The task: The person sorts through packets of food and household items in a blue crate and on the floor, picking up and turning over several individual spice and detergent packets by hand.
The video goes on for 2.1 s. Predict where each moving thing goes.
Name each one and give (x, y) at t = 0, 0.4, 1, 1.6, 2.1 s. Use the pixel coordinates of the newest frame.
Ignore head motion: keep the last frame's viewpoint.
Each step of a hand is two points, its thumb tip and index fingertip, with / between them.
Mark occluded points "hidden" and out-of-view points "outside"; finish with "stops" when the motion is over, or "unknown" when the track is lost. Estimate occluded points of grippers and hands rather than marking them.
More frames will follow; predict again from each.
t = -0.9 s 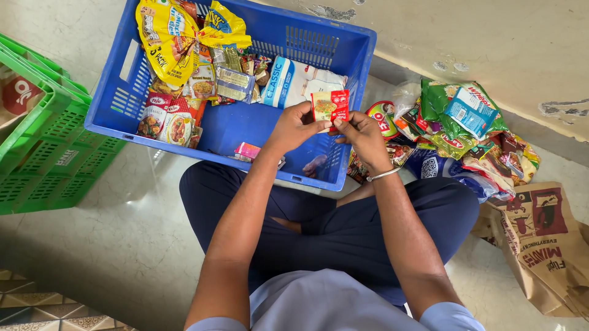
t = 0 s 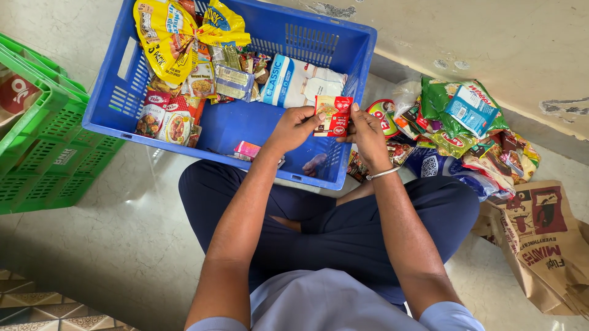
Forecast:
small red spice packet: (333, 116) (335, 118) (339, 112) (325, 100) (340, 104)
left hand: (324, 116)/(321, 125) (327, 120)/(324, 128) (330, 129)/(326, 124) (325, 116)/(325, 114) (322, 110)/(320, 116)
right hand: (355, 105)/(340, 117) (347, 111)/(338, 117) (356, 105)/(344, 110) (322, 130)/(334, 99) (349, 111)/(341, 107)

